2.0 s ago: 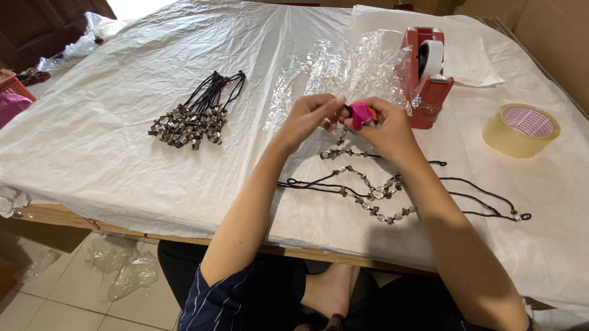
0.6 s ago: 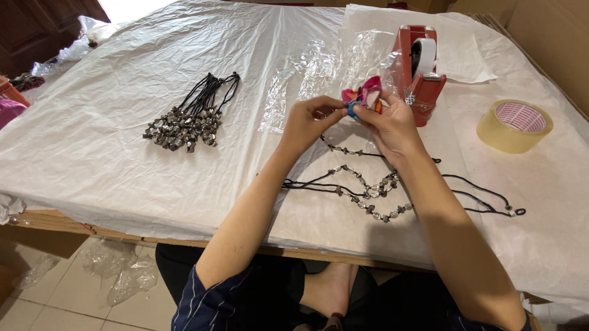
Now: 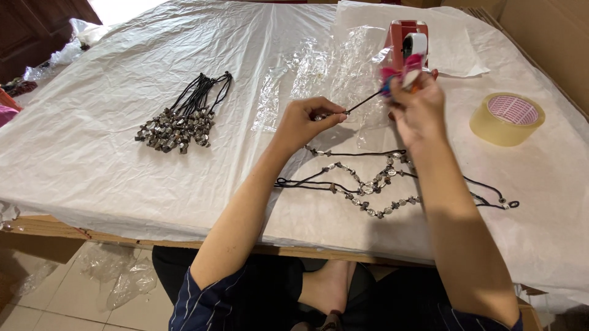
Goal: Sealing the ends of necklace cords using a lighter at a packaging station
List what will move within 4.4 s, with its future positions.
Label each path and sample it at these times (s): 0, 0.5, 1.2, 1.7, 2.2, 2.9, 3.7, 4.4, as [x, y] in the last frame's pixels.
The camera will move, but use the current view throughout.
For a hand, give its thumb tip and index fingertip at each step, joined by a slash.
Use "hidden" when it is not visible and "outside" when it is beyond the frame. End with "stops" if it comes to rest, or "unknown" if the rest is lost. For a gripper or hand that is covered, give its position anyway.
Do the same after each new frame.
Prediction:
pink multicolored cloth: [403, 75] [444, 65] [428, 76] [430, 74] [357, 94] [335, 103] [339, 117] [328, 116]
beaded black cord necklace: [318, 120] [322, 119] [315, 119] [319, 131] [331, 135] [322, 138] [332, 143] [336, 144]
left hand: [346, 119]/[344, 110] [346, 118]/[350, 108] [330, 109]/[332, 110] [310, 91]/[316, 89] [336, 103]/[336, 99] [330, 102]/[328, 95] [337, 100]/[337, 98] [332, 91]/[331, 89]
right hand: [391, 83]/[412, 73] [429, 66]/[447, 49] [425, 73]/[421, 66] [435, 73]/[428, 75] [344, 101]/[358, 83] [328, 127]/[338, 85] [336, 110]/[347, 124] [334, 109]/[330, 129]

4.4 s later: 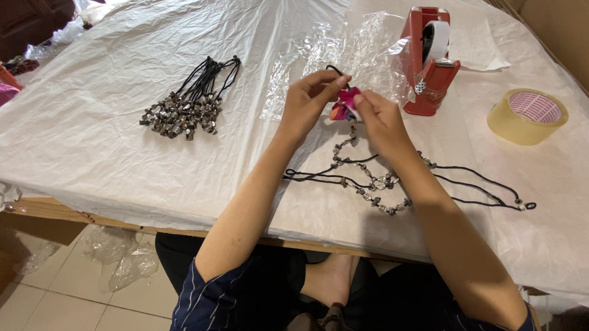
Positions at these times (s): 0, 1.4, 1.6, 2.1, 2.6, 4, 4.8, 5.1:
pink multicolored cloth: [345, 105] [349, 108] [353, 111] [354, 109] [349, 106] [350, 110] [365, 95] [354, 113]
beaded black cord necklace: [352, 134] [344, 134] [349, 138] [350, 139] [344, 134] [346, 133] [341, 127] [339, 134]
left hand: [350, 79]/[349, 76] [355, 85]/[350, 80] [353, 83]/[351, 80] [345, 78]/[340, 79] [341, 73]/[338, 74] [338, 77]/[339, 75] [349, 89]/[345, 79] [354, 98]/[352, 89]
right hand: [352, 98]/[346, 118] [337, 103]/[336, 113] [352, 96]/[346, 122] [350, 96]/[345, 112] [335, 103]/[337, 107] [354, 93]/[345, 105] [370, 87]/[363, 85] [344, 103]/[345, 100]

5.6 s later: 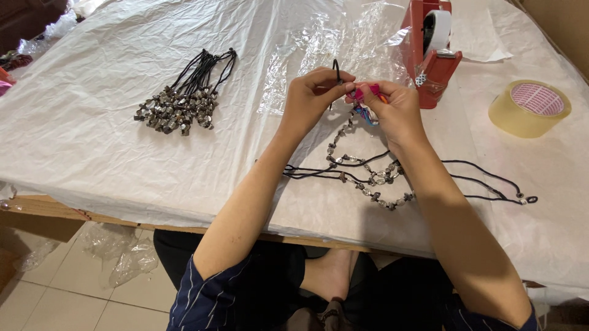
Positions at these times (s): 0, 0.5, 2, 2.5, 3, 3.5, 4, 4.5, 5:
pink multicolored cloth: [365, 100] [351, 108] [346, 111] [351, 108] [351, 112] [355, 109] [349, 97] [351, 106] [342, 110]
beaded black cord necklace: [346, 125] [336, 127] [339, 132] [342, 128] [337, 126] [327, 115] [329, 113] [349, 129] [339, 129]
left hand: [358, 87]/[354, 78] [354, 83]/[348, 75] [338, 72]/[337, 69] [331, 65]/[329, 62] [329, 63]/[328, 59] [325, 60]/[323, 55] [330, 61]/[328, 58] [337, 70]/[337, 64] [320, 60]/[319, 54]
right hand: [355, 81]/[357, 81] [336, 100]/[340, 96] [327, 115]/[332, 112] [339, 103]/[328, 108] [335, 110]/[328, 114] [350, 107]/[341, 89] [343, 103]/[342, 86] [342, 100]/[338, 105] [330, 108]/[329, 115]

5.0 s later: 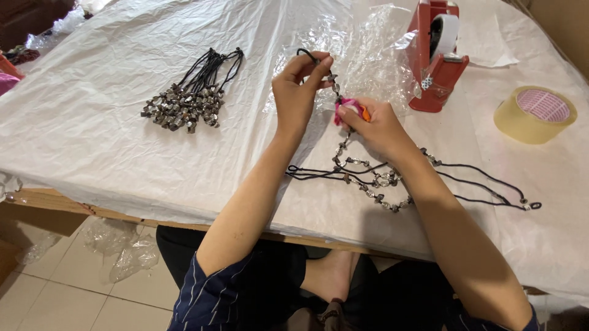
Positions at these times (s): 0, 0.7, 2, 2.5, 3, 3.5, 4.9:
pink multicolored cloth: [351, 111] [361, 104] [349, 97] [358, 111] [362, 112] [354, 112] [360, 111]
beaded black cord necklace: [347, 130] [350, 100] [345, 111] [358, 116] [355, 112] [343, 103] [347, 92]
left hand: [331, 61]/[331, 56] [324, 64]/[312, 81] [348, 76]/[341, 72] [366, 93]/[362, 82] [356, 81]/[352, 70] [339, 71]/[335, 59] [358, 97]/[353, 71]
right hand: [339, 109]/[337, 116] [358, 91]/[351, 99] [343, 98]/[341, 95] [347, 111]/[351, 113] [348, 113]/[350, 113] [340, 107]/[343, 120] [343, 107]/[345, 110]

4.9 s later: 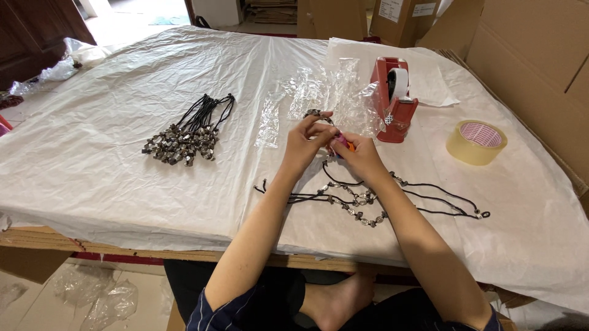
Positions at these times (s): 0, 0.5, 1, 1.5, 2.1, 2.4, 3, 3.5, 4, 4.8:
beaded black cord necklace: [329, 129] [326, 130] [319, 126] [328, 128] [324, 123] [319, 122] [315, 119] stops
left hand: [339, 132]/[333, 112] [329, 123]/[321, 115] [317, 116]/[309, 108] [337, 126]/[326, 113] [330, 121]/[318, 111] [322, 117]/[310, 108] [314, 114]/[306, 102] [321, 122]/[293, 99] [322, 121]/[294, 97] [329, 125]/[308, 98]
right hand: [328, 140]/[329, 143] [327, 141]/[330, 143] [335, 128]/[334, 136] [319, 152]/[323, 148] [331, 137]/[334, 146] [321, 142]/[321, 145] [333, 132]/[330, 152] [326, 135]/[327, 147] [346, 126]/[347, 124] [326, 141]/[327, 146]

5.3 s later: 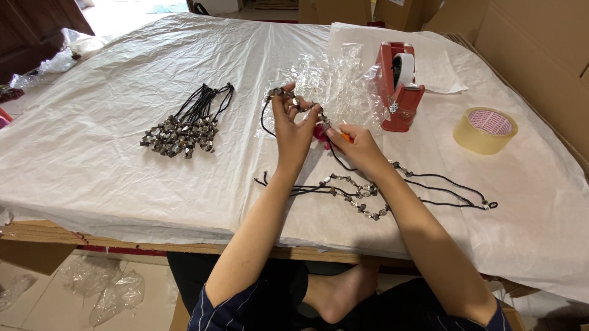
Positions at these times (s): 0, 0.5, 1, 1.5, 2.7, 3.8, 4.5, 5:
pink multicolored cloth: [329, 134] [341, 136] [336, 140] [339, 142] [330, 137] [358, 119] [371, 121] [384, 118]
beaded black cord necklace: [306, 107] [310, 108] [307, 107] [310, 108] [297, 105] [262, 101] [266, 101] [248, 107]
left hand: [316, 107]/[291, 85] [327, 111]/[306, 87] [322, 110]/[300, 87] [327, 111]/[308, 90] [306, 100]/[283, 88] [262, 94]/[236, 93] [268, 95]/[244, 91] [248, 99]/[225, 101]
right hand: [328, 130]/[331, 141] [326, 139]/[331, 119] [327, 131]/[324, 125] [332, 129]/[333, 138] [324, 128]/[326, 139] [353, 121]/[363, 122] [363, 115]/[378, 125] [372, 118]/[386, 124]

